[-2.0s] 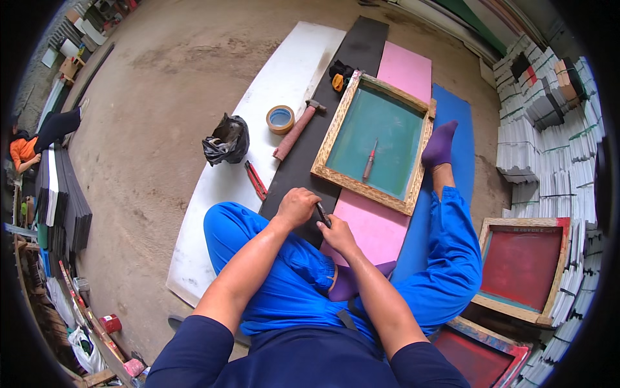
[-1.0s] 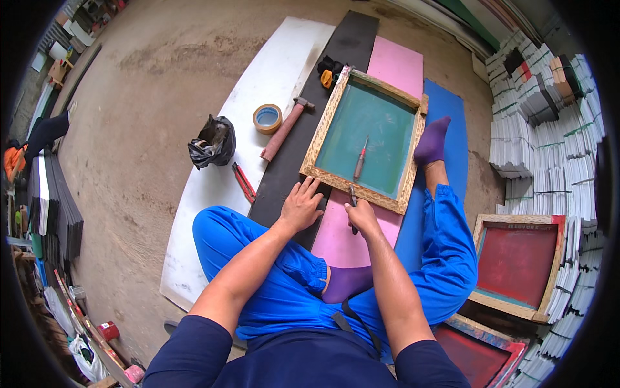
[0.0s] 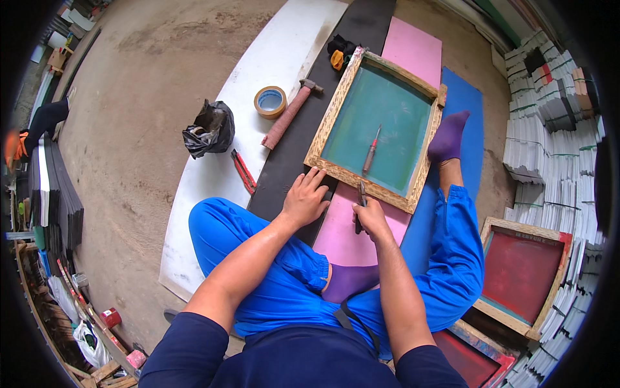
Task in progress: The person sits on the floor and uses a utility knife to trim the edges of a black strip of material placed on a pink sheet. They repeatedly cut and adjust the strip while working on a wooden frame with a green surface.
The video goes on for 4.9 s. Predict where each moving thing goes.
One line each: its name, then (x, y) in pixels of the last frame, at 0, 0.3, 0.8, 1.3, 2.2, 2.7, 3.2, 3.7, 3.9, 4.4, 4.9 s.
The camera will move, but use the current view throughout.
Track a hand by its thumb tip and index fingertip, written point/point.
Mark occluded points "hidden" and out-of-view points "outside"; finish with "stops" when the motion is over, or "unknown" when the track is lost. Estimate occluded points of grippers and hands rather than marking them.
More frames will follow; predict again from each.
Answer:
black-handled pliers: (361, 204) (362, 201) (363, 199) (361, 199) (351, 206) (358, 203) (361, 203) (355, 204) (354, 205) (319, 211) (349, 206)
left hand: (327, 203)/(326, 189) (328, 202)/(327, 189) (329, 203)/(328, 190) (329, 200)/(329, 188) (304, 200)/(294, 197) (322, 198)/(315, 193) (326, 197)/(319, 194) (323, 198)/(317, 196) (321, 195)/(314, 193) (307, 192)/(306, 190) (311, 200)/(301, 191)
right hand: (355, 205)/(357, 208) (358, 203)/(360, 208) (357, 201)/(362, 203) (352, 199)/(352, 204) (344, 208)/(345, 210) (352, 204)/(355, 213) (353, 195)/(356, 203) (349, 198)/(347, 206) (348, 198)/(345, 205) (310, 215)/(312, 216) (341, 206)/(341, 210)

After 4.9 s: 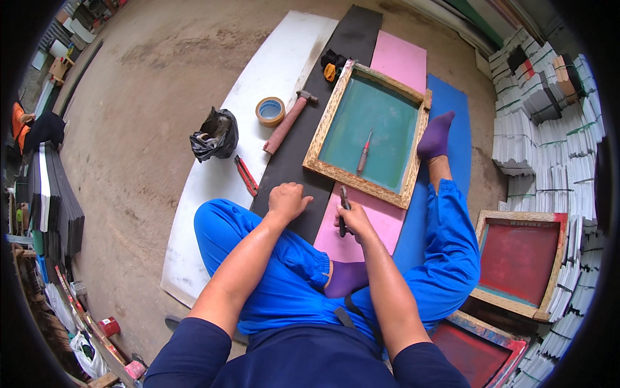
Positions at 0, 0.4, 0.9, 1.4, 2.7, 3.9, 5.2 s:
black-handled pliers: (345, 207) (354, 200) (359, 201) (353, 202) (346, 202) stops
left hand: (309, 201)/(299, 194) (323, 204)/(325, 183) (326, 203)/(326, 184) (326, 203)/(325, 186) (313, 199)/(300, 195) (321, 196)/(310, 195) (319, 193)/(310, 194)
right hand: (337, 206)/(338, 210) (346, 200)/(349, 205) (352, 196)/(354, 205) (346, 202)/(351, 208) (339, 199)/(342, 208) (336, 205)/(337, 206) (337, 199)/(336, 204)

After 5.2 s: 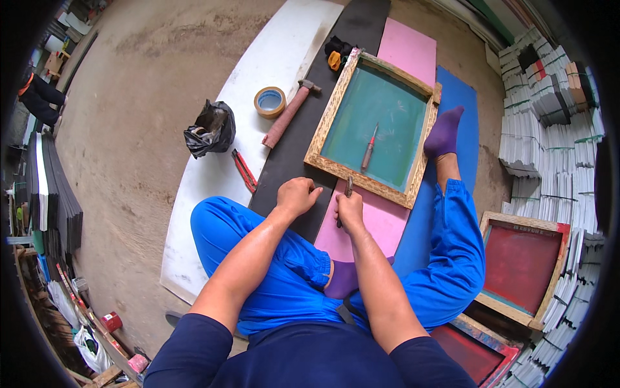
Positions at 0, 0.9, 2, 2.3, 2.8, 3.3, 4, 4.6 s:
left hand: (321, 190)/(312, 190) (319, 182)/(311, 186) (339, 182)/(336, 179) (344, 178)/(342, 182) (346, 177)/(347, 183) (307, 182)/(302, 185) (315, 187)/(308, 185) (320, 188)/(313, 187)

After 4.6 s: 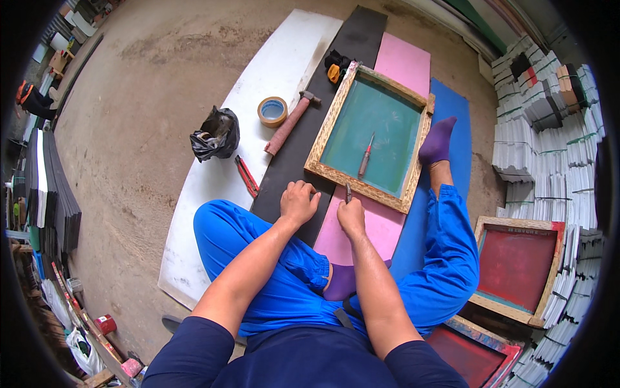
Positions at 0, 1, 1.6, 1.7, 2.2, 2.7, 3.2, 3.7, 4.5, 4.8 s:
black-handled pliers: (349, 201) (318, 215) (343, 204) (343, 203) (345, 201) (343, 204) (341, 208) (321, 213) (348, 200) (350, 199)
right hand: (343, 201)/(344, 206) (313, 219)/(311, 217) (337, 200)/(337, 205) (337, 199)/(337, 205) (342, 199)/(341, 207) (338, 203)/(336, 205) (332, 211)/(329, 206) (313, 218)/(311, 213) (339, 197)/(342, 201) (343, 197)/(345, 207)

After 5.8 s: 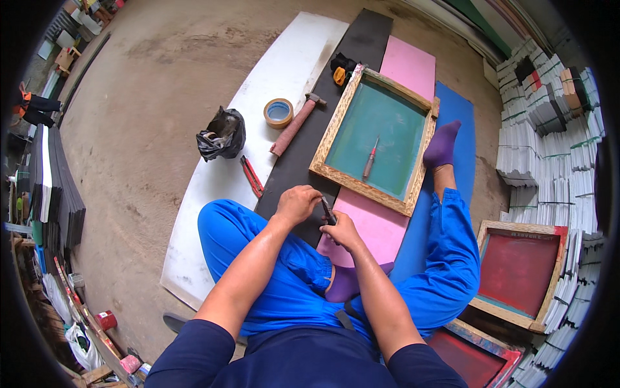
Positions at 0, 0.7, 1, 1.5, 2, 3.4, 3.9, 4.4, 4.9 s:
black-handled pliers: (329, 215) (356, 207) (358, 204) (357, 202) (343, 211) (360, 204) stops
left hand: (319, 200)/(318, 196) (314, 204)/(312, 191) (326, 207)/(327, 190) (329, 206)/(330, 190) (326, 201)/(327, 191) (330, 208)/(331, 200) (335, 206)/(332, 201) (336, 206)/(333, 202) (334, 201)/(333, 196)
right hand: (322, 226)/(325, 221) (348, 207)/(350, 207) (351, 203)/(353, 205) (352, 203)/(357, 204) (337, 214)/(343, 213) (353, 202)/(355, 204) stops

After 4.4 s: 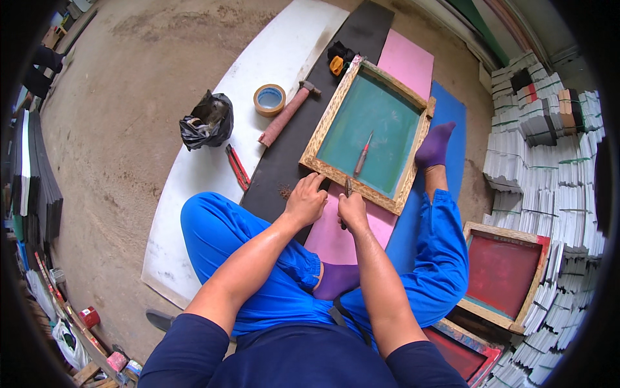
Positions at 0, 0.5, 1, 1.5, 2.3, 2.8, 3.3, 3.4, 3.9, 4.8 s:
black-handled pliers: (347, 199) (346, 198) (314, 212) (312, 216) (313, 213) (352, 201) (352, 198) (353, 197) (348, 198) (323, 209)
left hand: (326, 201)/(323, 197) (324, 196)/(323, 191) (303, 194)/(307, 191) (294, 196)/(293, 192) (288, 197)/(280, 192) (313, 201)/(316, 182) (316, 201)/(318, 184) (317, 201)/(318, 184) (318, 197)/(318, 182) (287, 197)/(282, 195)
right hand: (342, 193)/(343, 205) (341, 196)/(343, 202) (308, 219)/(311, 222) (305, 217)/(308, 225) (307, 215)/(309, 221) (346, 199)/(347, 205) (345, 196)/(347, 205) (346, 196)/(349, 208) (343, 196)/(344, 201) (316, 210)/(319, 217)

